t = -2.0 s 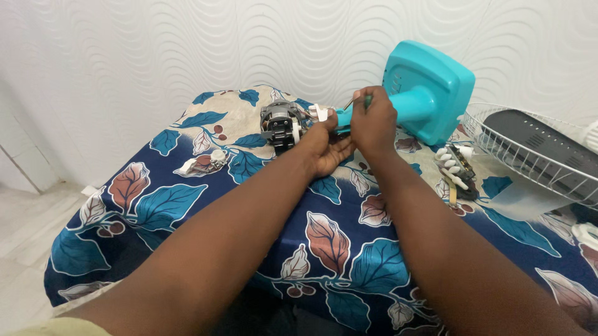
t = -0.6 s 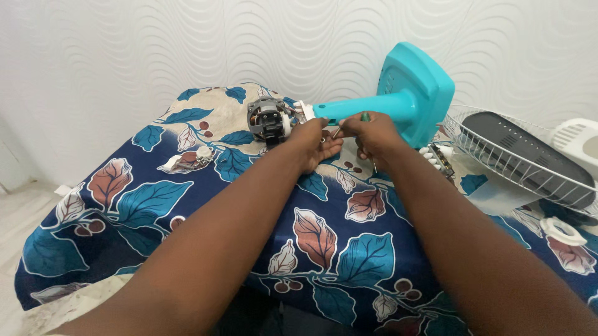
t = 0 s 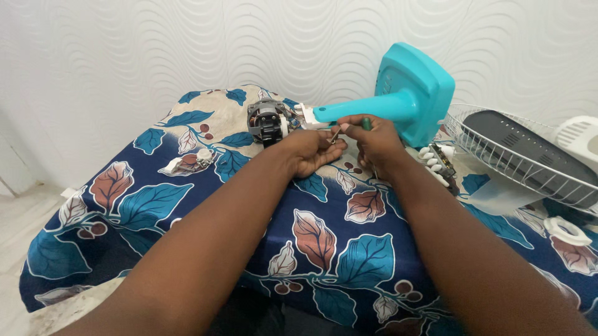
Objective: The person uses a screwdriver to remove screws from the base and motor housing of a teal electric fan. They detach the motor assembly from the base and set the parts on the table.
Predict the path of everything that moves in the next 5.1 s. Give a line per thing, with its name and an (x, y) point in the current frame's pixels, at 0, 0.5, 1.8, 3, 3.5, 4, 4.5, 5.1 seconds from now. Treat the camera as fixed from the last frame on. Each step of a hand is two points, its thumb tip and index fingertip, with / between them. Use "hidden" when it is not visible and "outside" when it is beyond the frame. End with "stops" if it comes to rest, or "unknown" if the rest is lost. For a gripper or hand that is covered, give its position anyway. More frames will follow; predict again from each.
long metal bolt: (335, 136) (340, 136) (340, 135) (341, 134) (344, 128) stops
left hand: (330, 142)/(343, 138) (331, 136)/(343, 135) (336, 125)/(340, 127) (340, 124)/(344, 131) (340, 119)/(342, 132) (344, 134)/(341, 131) (338, 121)/(344, 132) (344, 135)/(342, 125)
right hand: (345, 126)/(344, 125) (351, 133)/(353, 131) (345, 136)/(343, 142) (345, 133)/(349, 136) (348, 123)/(354, 137) (350, 130)/(350, 127) (351, 117)/(356, 134) (353, 128)/(354, 125)

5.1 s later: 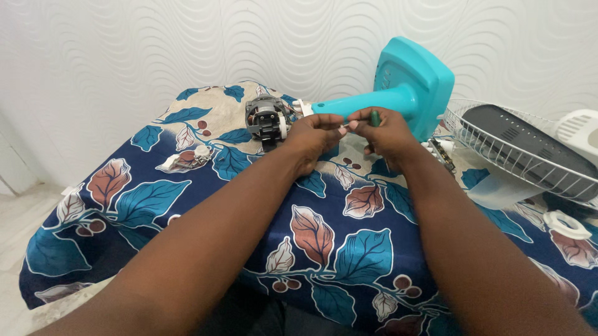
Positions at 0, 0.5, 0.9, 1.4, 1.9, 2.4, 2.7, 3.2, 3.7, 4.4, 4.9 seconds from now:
long metal bolt: (345, 123) (329, 127) (331, 124) (329, 125) (329, 127) (330, 125) (335, 122) (334, 123) (338, 120) (341, 112) (329, 109)
left hand: (343, 131)/(341, 121) (342, 123)/(337, 124) (347, 128)/(340, 121) (349, 125)/(340, 121) (346, 125)/(338, 120) (348, 126)/(338, 118) (349, 124)/(335, 123) (352, 123)/(340, 117) (349, 126)/(338, 113) (339, 121)/(336, 115) (336, 115)/(332, 106)
right hand: (351, 125)/(352, 122) (352, 122)/(354, 119) (351, 123)/(354, 119) (351, 120)/(353, 117) (350, 121)/(352, 116) (351, 122)/(352, 116) (350, 120)/(352, 114) (349, 122)/(353, 115) (348, 120)/(353, 119) (352, 110)/(348, 118) (351, 106)/(342, 120)

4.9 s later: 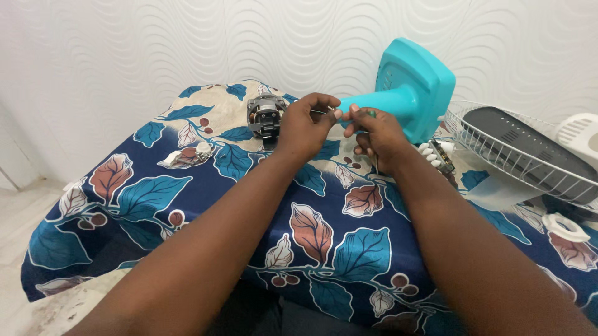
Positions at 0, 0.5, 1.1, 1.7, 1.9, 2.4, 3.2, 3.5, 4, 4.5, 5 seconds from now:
teal fan base with neck: (402, 100) (402, 100) (402, 100) (400, 99) (400, 98) (409, 95) (423, 89) (419, 91) (410, 86) (393, 94) (391, 95)
fan motor assembly: (267, 118) (267, 118) (267, 118) (270, 116) (269, 116) (269, 117) (255, 107) (255, 108) (259, 107) (265, 108) (266, 109)
green-handled screwdriver: (371, 117) (368, 117) (376, 161) (377, 158) (378, 155) (380, 151) (380, 148) (381, 150) stops
long metal bolt: (332, 108) (243, 108) hidden hidden hidden hidden hidden hidden hidden hidden hidden
left hand: (339, 114)/(335, 106) (254, 107)/(241, 109) (228, 144)/(217, 142) (293, 101)/(265, 90) (287, 113)/(272, 97) (284, 110)/(274, 94) (268, 94)/(254, 75) (267, 93)/(251, 76) (270, 93)/(250, 75) (277, 100)/(257, 79) (258, 77)/(251, 79)
right hand: (354, 106)/(345, 119) (349, 110)/(344, 122) (352, 115)/(353, 124) (369, 103)/(359, 121) (375, 97)/(363, 110) (382, 93)/(371, 104) (391, 88)/(382, 96) (392, 92)/(382, 100) (381, 97)/(378, 103) (370, 102)/(365, 112) (368, 106)/(362, 114)

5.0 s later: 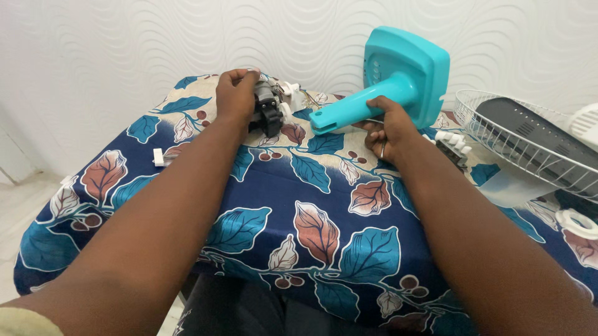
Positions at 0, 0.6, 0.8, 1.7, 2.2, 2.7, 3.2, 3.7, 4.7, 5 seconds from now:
fan motor assembly: (264, 104) (271, 102) (271, 101) (267, 105) (268, 105) (270, 98) (280, 102) (281, 105) (278, 99) (280, 97)
green-handled screwdriver: (383, 151) (386, 150) (386, 149) (324, 118) (315, 117) (313, 116) (309, 118) (311, 116) (316, 110) (316, 120)
left hand: (256, 71)/(249, 72) (269, 81)/(255, 80) (267, 79)/(251, 78) (257, 74)/(265, 70) (261, 78)/(273, 78) (252, 68)/(261, 64) (268, 80)/(275, 70) (268, 77)/(281, 75) (269, 57)/(265, 70) (274, 57)/(266, 68)
right hand: (371, 101)/(365, 109) (401, 100)/(390, 114) (404, 98)/(392, 111) (339, 99)/(333, 111) (326, 114)/(322, 116) (320, 111)/(322, 123) (312, 123)/(311, 131) (317, 121)/(310, 130) (318, 116)/(323, 123) (324, 123)/(322, 125)

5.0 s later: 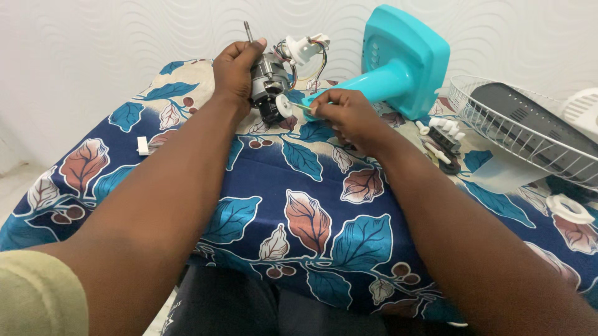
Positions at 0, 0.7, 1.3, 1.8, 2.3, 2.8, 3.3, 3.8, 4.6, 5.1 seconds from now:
fan motor assembly: (269, 84) (276, 84) (279, 85) (280, 87) (280, 87) (282, 87) (278, 86) (269, 89) (266, 85) (264, 80)
green-handled screwdriver: (306, 107) (308, 113) (314, 115) (322, 118) (322, 118) (308, 114) (306, 113) (308, 107) (306, 101) (301, 100)
left hand: (262, 41)/(254, 54) (273, 47)/(268, 57) (282, 51)/(271, 57) (285, 52)/(273, 58) (284, 52)/(272, 59) (287, 54)/(276, 60) (279, 49)/(271, 57) (260, 51)/(255, 64) (271, 66)/(238, 65) (268, 66)/(235, 56)
right hand: (315, 111)/(313, 113) (317, 113)/(316, 120) (319, 111)/(314, 126) (318, 111)/(314, 127) (318, 110)/(314, 127) (311, 114)/(315, 120) (314, 114)/(316, 122) (297, 112)/(300, 103) (306, 107)/(309, 101) (301, 104)/(304, 101)

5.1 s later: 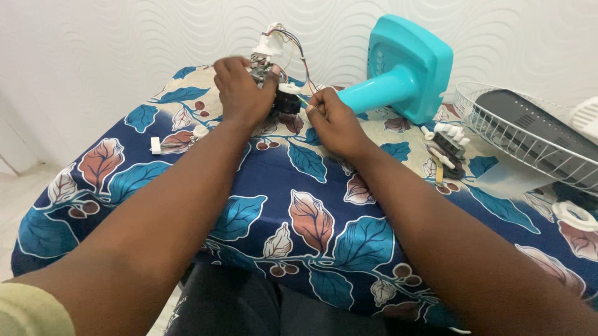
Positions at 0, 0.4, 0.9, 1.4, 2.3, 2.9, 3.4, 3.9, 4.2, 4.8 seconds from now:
fan motor assembly: (272, 84) (271, 92) (275, 92) stops
green-handled screwdriver: (307, 104) (309, 110) (307, 103) (329, 78) (326, 74) (327, 86) (320, 80) (302, 92) (297, 95) (310, 82)
left hand: (276, 71)/(245, 61) (294, 103)/(283, 87) (294, 102)/(284, 83) (294, 112)/(286, 92) (295, 114)/(291, 90) (287, 103)/(280, 76) (290, 109)/(280, 77) (291, 111)/(281, 78) (291, 110)/(283, 78) (293, 114)/(284, 86)
right hand: (307, 108)/(311, 105) (303, 113)/(309, 104) (310, 107)/(309, 105) (326, 78)/(324, 79) (319, 72)/(321, 76) (326, 89)/(334, 80) (318, 81)/(327, 71) (309, 87)/(304, 88) (302, 90)/(298, 92) (306, 82)/(318, 70)

